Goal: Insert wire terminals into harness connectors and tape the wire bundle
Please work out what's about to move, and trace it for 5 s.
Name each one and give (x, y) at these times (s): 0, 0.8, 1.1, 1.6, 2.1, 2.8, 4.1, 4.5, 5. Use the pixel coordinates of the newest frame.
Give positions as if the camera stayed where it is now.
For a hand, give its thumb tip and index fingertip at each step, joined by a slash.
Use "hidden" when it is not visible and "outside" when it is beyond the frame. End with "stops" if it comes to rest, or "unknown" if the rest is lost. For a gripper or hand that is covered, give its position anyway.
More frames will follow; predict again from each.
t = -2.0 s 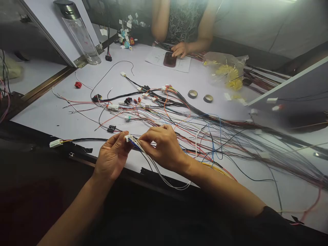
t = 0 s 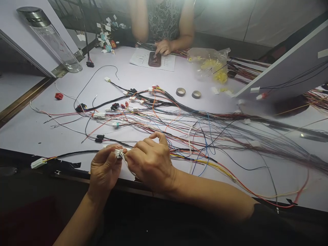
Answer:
left hand: (116, 155)/(114, 149) (109, 152)/(108, 148) (113, 151)/(110, 149) (113, 151)/(112, 147) (115, 154)/(113, 148) (119, 152)/(117, 147) (114, 148)/(116, 145) (114, 148)/(115, 145) (115, 151)/(114, 146)
right hand: (128, 153)/(133, 159) (127, 152)/(130, 154) (128, 150)/(132, 153) (127, 151)/(131, 153) (130, 152)/(130, 157) (133, 149)/(137, 156) (126, 148)/(130, 153) stops

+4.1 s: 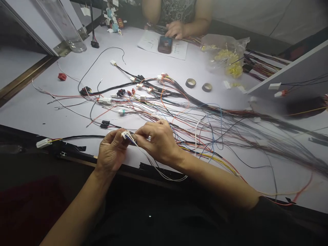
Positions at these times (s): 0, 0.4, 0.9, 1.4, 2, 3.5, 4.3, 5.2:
white harness connector with wires: (126, 135) (125, 137) (125, 137) (118, 137) (123, 137) (126, 137) stops
left hand: (121, 134)/(122, 132) (121, 134)/(121, 132) (122, 137)/(121, 132) (117, 139)/(113, 133) (119, 136)/(117, 131) (123, 136)/(121, 132) stops
right hand: (133, 135)/(137, 140) (131, 136)/(135, 141) (133, 137)/(136, 142) (134, 137)/(135, 141) (133, 133)/(132, 135) (132, 136)/(134, 139) (137, 139)/(136, 137) (134, 138)/(134, 140)

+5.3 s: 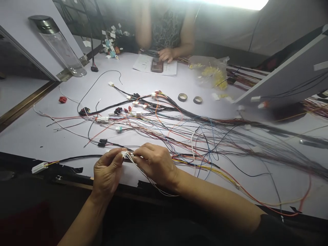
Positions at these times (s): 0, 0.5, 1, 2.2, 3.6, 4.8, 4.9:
white harness connector with wires: (126, 156) (124, 156) (122, 154) (116, 140) (105, 146) (109, 142) (108, 141)
left hand: (122, 156)/(120, 151) (121, 156)/(118, 151) (119, 154)/(117, 148) (112, 139)/(119, 137) (116, 140)/(118, 146) stops
right hand: (132, 156)/(132, 156) (129, 156)/(129, 160) (126, 160)/(129, 155) (147, 159)/(146, 160) (143, 162)/(148, 164) (214, 153)/(203, 152) (214, 153)/(203, 152)

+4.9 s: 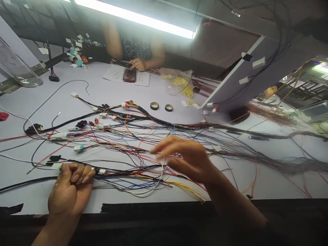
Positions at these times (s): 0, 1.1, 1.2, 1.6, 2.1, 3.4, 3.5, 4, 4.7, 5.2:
white harness connector with wires: (58, 167) (54, 168) (55, 169) (56, 168) (57, 166) (37, 177) (33, 178) (26, 182) (17, 192) (28, 182)
left hand: (72, 164)/(74, 169) (72, 163)/(72, 171) (71, 163)/(72, 171) (72, 163)/(73, 171) (71, 162)/(74, 169) (74, 171)/(73, 170) (67, 171)/(67, 171) (60, 173)/(61, 172) (58, 180)/(61, 175) (62, 175)/(67, 168)
right hand: (164, 166)/(156, 166) (145, 141)/(142, 142) (141, 142)/(141, 144) (139, 147)/(137, 146) (139, 139)/(139, 139) (110, 164)/(106, 158) (129, 153)/(125, 151) (146, 142)/(140, 137) (97, 116)/(95, 118) (149, 120)/(144, 115)

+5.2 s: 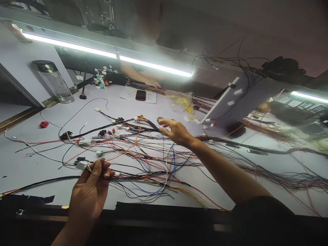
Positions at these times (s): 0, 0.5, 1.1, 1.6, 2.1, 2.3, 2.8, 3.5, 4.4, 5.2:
white harness connector with wires: (83, 166) (93, 156) (125, 144) (119, 143) (116, 143) (118, 143) (101, 157) (98, 127) (110, 153) (117, 146)
thin red wire: hidden (137, 146) (142, 141) (154, 129) (173, 86) (170, 97) (173, 100) (138, 144) (123, 143) (141, 158)
left hand: (102, 164)/(102, 161) (111, 155)/(110, 154) (131, 146)/(136, 145) (126, 144)/(129, 142) (122, 144)/(126, 143) (123, 145)/(128, 144) (107, 155)/(112, 153) (102, 127)/(106, 127) (121, 154)/(125, 160) (126, 150)/(131, 156)
right hand: (160, 129)/(157, 125) (141, 149)/(146, 151) (144, 140)/(146, 143) (155, 129)/(159, 136) (188, 86)/(184, 102) (183, 97)/(176, 108) (190, 104)/(180, 109) (161, 153)/(162, 158) (117, 133)/(122, 140) (167, 95)/(148, 99)

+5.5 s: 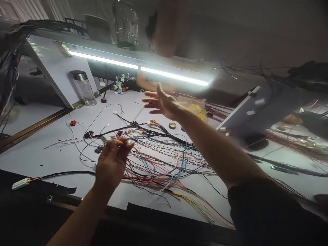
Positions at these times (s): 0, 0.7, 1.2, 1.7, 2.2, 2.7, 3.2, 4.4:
white harness connector with wires: (105, 139) (94, 155) (93, 156) (94, 149) stops
thin red wire: (172, 94) (142, 154) hidden hidden hidden hidden hidden hidden
left hand: (116, 142)/(120, 145) (106, 152)/(106, 150) (106, 155)/(107, 150) (109, 151)/(111, 146) (105, 152)/(108, 148) stops
right hand: (155, 89)/(144, 101) (177, 167)/(172, 160) (127, 161)/(124, 156) (123, 156)/(123, 160) (123, 149)/(124, 153) (127, 140)/(128, 145) (116, 155)/(117, 155) (123, 144)/(128, 144)

